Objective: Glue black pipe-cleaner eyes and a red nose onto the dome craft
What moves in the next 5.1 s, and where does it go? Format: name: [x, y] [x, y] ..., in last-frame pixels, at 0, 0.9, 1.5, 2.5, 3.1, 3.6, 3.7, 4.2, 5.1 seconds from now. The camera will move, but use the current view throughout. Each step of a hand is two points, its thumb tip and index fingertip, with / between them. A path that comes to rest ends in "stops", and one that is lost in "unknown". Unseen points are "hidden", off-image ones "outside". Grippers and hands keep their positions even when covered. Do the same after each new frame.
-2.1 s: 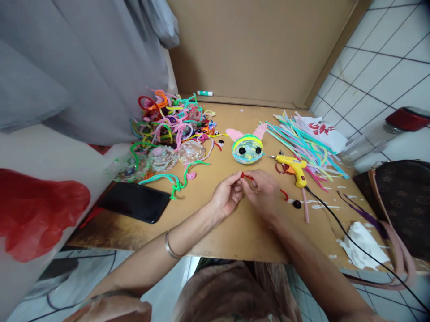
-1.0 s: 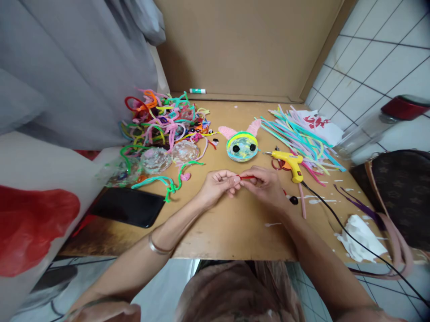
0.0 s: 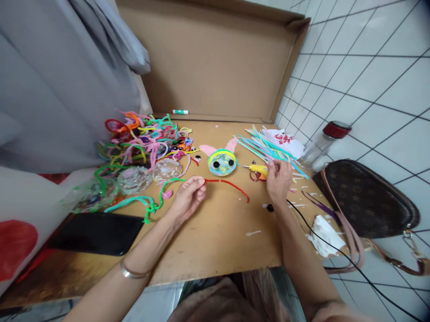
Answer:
long red pipe cleaner: [230, 183] [235, 188] [242, 188] [230, 168] [233, 167] [236, 161] [239, 165] [247, 178] [235, 179]
red-handled scissors: [256, 175] [256, 175] hidden [246, 184] [242, 190] [229, 193] [227, 195] stops
left hand: [207, 182]/[202, 184] [209, 184]/[200, 189] [210, 186]/[204, 190] [200, 178]/[196, 183] [202, 176]/[198, 181] [202, 176]/[199, 182] [205, 178]/[203, 183] [216, 187]/[214, 188] [215, 187]/[213, 188]
right hand: [271, 163]/[270, 163] [253, 179]/[252, 178] [258, 171]/[255, 172] [250, 187]/[250, 186] [245, 196]/[240, 187] [223, 202]/[226, 185] [222, 200]/[225, 186] [223, 199]/[221, 190] [224, 199]/[224, 192]

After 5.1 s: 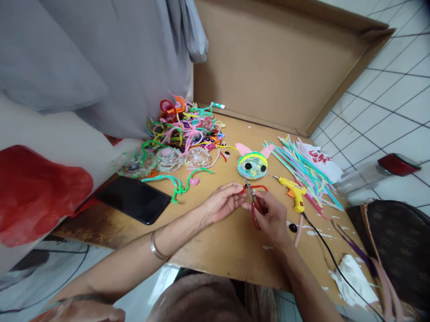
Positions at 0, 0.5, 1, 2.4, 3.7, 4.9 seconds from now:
long red pipe cleaner: [262, 187] [257, 207] stops
small red pipe-cleaner coil: [244, 190] [237, 177] [249, 196] stops
red-handled scissors: [256, 204] [239, 219] [252, 224] stops
left hand: [243, 189]/[240, 190] [239, 179]/[234, 181] [250, 197]/[247, 201] [247, 192]/[243, 200] [250, 195]/[246, 199] [251, 195]/[247, 201]
right hand: [248, 203]/[249, 196] [245, 217]/[242, 223] [257, 201]/[251, 197] [249, 200]/[247, 198] [249, 201]/[245, 200] [251, 199]/[248, 208]

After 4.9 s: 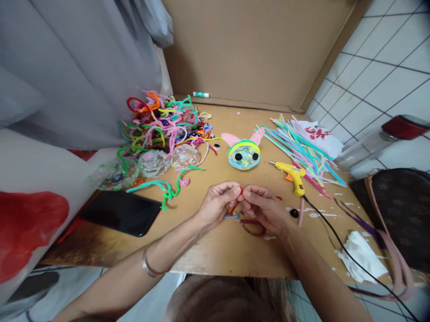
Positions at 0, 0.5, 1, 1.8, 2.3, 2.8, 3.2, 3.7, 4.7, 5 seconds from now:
small red pipe-cleaner coil: [242, 191] [242, 189] [243, 194] [231, 180] [227, 171] [231, 177] stops
yellow hot glue gun: [292, 173] [292, 173] [292, 173] [289, 169] [306, 158] [279, 167] [273, 169] stops
left hand: [243, 189]/[241, 195] [243, 190]/[239, 194] [244, 192]/[242, 197] [235, 182]/[230, 183] [228, 173]/[225, 176] [232, 179]/[229, 181] [233, 179]/[230, 183] stops
right hand: [244, 193]/[243, 202] [248, 190]/[242, 191] [249, 194]/[245, 198] [285, 169]/[295, 171] [294, 168]/[308, 167] [273, 179]/[287, 187] [271, 181]/[283, 189] [271, 182]/[282, 189] [273, 182]/[285, 191] [274, 182]/[287, 191]

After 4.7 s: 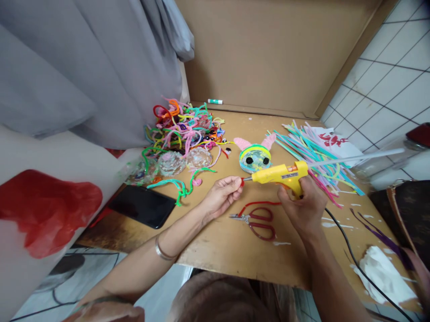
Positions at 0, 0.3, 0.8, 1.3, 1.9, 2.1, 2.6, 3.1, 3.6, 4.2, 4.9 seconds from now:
small red pipe-cleaner coil: [243, 182] [243, 182] [242, 182] [245, 184] [249, 191] stops
yellow hot glue gun: [283, 174] [283, 174] [311, 166] [300, 182] stops
left hand: [244, 182]/[240, 188] [244, 182]/[240, 188] [245, 183]/[240, 185] [246, 185]/[242, 186] [250, 190]/[247, 194] [251, 192]/[248, 197] [252, 193]/[248, 198] [251, 192]/[248, 197] [252, 191]/[249, 196] [248, 187]/[248, 195] [248, 186]/[252, 190]
right hand: [284, 187]/[296, 196] [284, 187]/[298, 197] [296, 177]/[311, 183] [294, 182]/[309, 183] [263, 192]/[255, 190] [262, 193]/[253, 191] [259, 193]/[251, 195] [258, 194]/[251, 196] [251, 197]/[251, 195] [253, 195]/[254, 194] [255, 196]/[254, 196]

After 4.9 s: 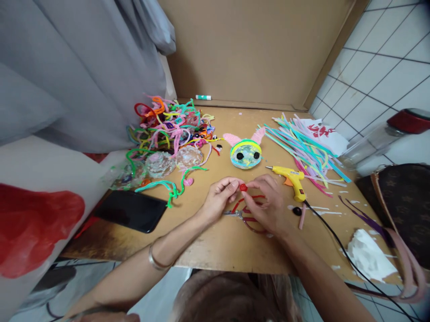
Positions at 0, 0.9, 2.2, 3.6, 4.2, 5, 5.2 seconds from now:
left hand: [239, 182]/[244, 186] [236, 179]/[227, 192] [243, 189]/[239, 181] [243, 188]/[242, 191] [241, 187]/[239, 190] [239, 184]/[236, 188] [239, 185]/[236, 188]
right hand: [247, 191]/[246, 191] [248, 191]/[248, 189] [245, 193]/[243, 193] [244, 194]/[243, 194] [243, 196]/[243, 187] [258, 185]/[258, 192] [259, 184]/[260, 192]

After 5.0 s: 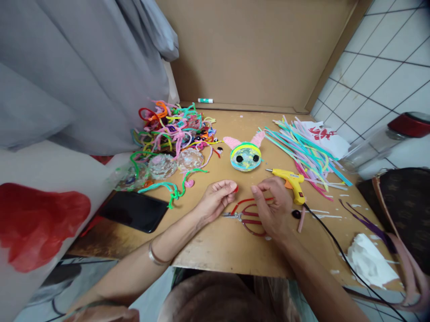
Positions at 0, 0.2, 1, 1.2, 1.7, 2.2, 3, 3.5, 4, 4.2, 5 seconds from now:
right hand: [256, 188]/[257, 194] [257, 187]/[258, 195] [244, 195]/[242, 192] [244, 196]/[241, 193] [251, 192]/[253, 199] [251, 190]/[248, 192] [241, 196]/[241, 191] stops

